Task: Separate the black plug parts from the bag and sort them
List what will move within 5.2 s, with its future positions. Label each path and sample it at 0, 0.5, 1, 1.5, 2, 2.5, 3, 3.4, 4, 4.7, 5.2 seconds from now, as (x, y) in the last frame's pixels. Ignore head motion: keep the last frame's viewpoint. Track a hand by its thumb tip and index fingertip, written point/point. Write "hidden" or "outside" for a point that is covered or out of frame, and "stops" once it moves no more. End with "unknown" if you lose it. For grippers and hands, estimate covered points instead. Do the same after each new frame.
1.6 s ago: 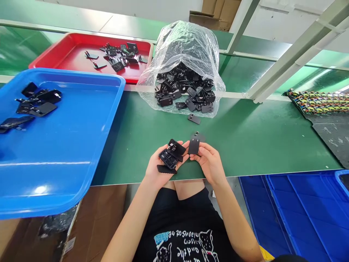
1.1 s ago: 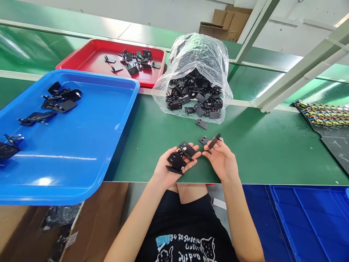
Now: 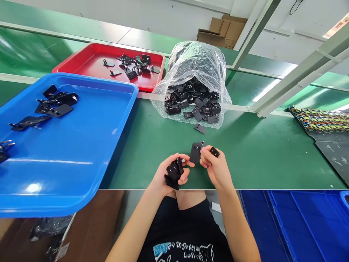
handful of black plug parts: (174, 172) (175, 154) (192, 49) (192, 58) (197, 74) (191, 83) (102, 17) (117, 9) (186, 69) (188, 60) (191, 60)
black plug part: (214, 152) (218, 135) (283, 51) (272, 52) (240, 75) hidden hidden hidden hidden hidden hidden
black plug part: (197, 152) (195, 139) (232, 58) (229, 62) (223, 70) hidden hidden hidden hidden hidden hidden
black plug part: (200, 144) (200, 144) (200, 144) (200, 144) (200, 144) (200, 144) (200, 144) (199, 142) (237, 54) (262, 38) (269, 40)
left hand: (181, 154)/(189, 159) (190, 139)/(187, 145) (231, 48)/(214, 68) (225, 50)/(204, 75) (217, 77)/(209, 86) (197, 79)/(194, 86) (121, 1)/(132, 26) outside/(148, 26) (213, 78)/(212, 84) (218, 70)/(213, 77) (223, 71)/(214, 79)
right hand: (201, 149)/(203, 156) (202, 132)/(205, 141) (257, 34)/(248, 75) (253, 34)/(240, 78) (224, 62)/(213, 66) (167, 75)/(163, 80) (138, 64)/(136, 72) (197, 147)/(196, 144) (225, 61)/(212, 64) (253, 54)/(226, 63) (260, 53)/(230, 65)

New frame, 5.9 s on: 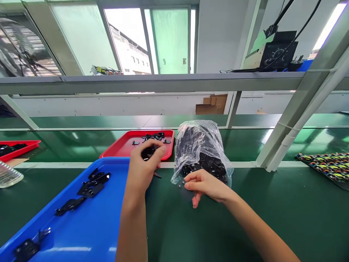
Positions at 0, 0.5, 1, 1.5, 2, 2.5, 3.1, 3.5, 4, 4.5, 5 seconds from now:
handful of black plug parts: (149, 153) (144, 155) (180, 160) (183, 170) (186, 169) (185, 168) (179, 167) (189, 166) (188, 165) (194, 165) (196, 173)
black plug part: hidden (158, 161) (192, 172) (207, 165) (206, 168) (209, 169) (201, 167) (210, 165) (227, 159) (222, 163) (227, 169)
left hand: (166, 148)/(165, 150) (142, 140)/(143, 143) (181, 143)/(183, 146) (204, 173)/(199, 173) (206, 168)/(197, 176) (204, 169)/(201, 178) (198, 168)/(192, 177) (206, 162)/(203, 170) (187, 151)/(193, 143) (193, 147)/(199, 151) (205, 156)/(198, 175)
right hand: (182, 188)/(185, 191) (160, 161)/(160, 160) (196, 174)/(192, 173) (211, 173)/(212, 164) (214, 165)/(211, 178) (218, 166)/(215, 179) (207, 165)/(207, 178) (208, 162)/(208, 162) (210, 153)/(214, 157) (215, 152)/(213, 156) (207, 175)/(206, 171)

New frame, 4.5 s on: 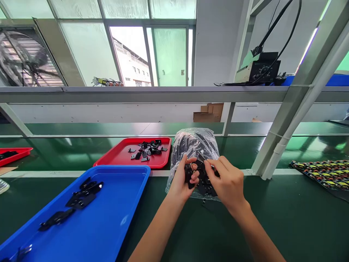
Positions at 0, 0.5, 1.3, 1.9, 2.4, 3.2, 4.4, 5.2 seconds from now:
handful of black plug parts: (189, 175) (189, 182) (193, 192) (139, 159) (115, 163) (188, 170) (185, 175) (185, 175)
black plug part: (216, 172) (220, 179) (228, 193) hidden hidden hidden (202, 191) (202, 191)
black plug part: hidden (202, 165) (210, 177) (171, 203) hidden hidden hidden hidden
left hand: (188, 156)/(194, 160) (198, 165)/(192, 184) (203, 173)/(204, 200) (146, 151)/(151, 151) (113, 151)/(115, 150) (185, 156)/(195, 154) (169, 152)/(193, 147) (169, 154)/(194, 146)
right hand: (208, 161)/(207, 165) (199, 184)/(198, 180) (216, 166)/(219, 186) (172, 200)/(183, 203) (143, 163)/(146, 174) (193, 173)/(191, 178) (198, 175)/(208, 192) (198, 175)/(206, 193)

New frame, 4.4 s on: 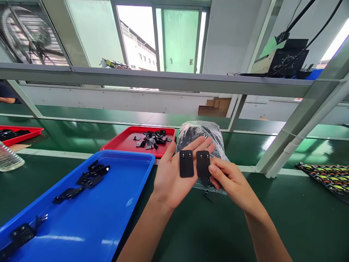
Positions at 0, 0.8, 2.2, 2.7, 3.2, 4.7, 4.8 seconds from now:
handful of black plug parts: (194, 164) (195, 164) (189, 162) (172, 162) outside outside outside
black plug part: (206, 181) (207, 182) hidden (138, 189) stops
left hand: (179, 139)/(204, 137) (180, 141)/(205, 136) (174, 148)/(190, 142) (158, 144)/(175, 135) (187, 258)/(214, 244) outside/(215, 245) outside/(215, 245)
right hand: (208, 164)/(217, 183) (208, 164)/(215, 183) (195, 170)/(193, 170) (175, 177)/(173, 175) outside outside outside

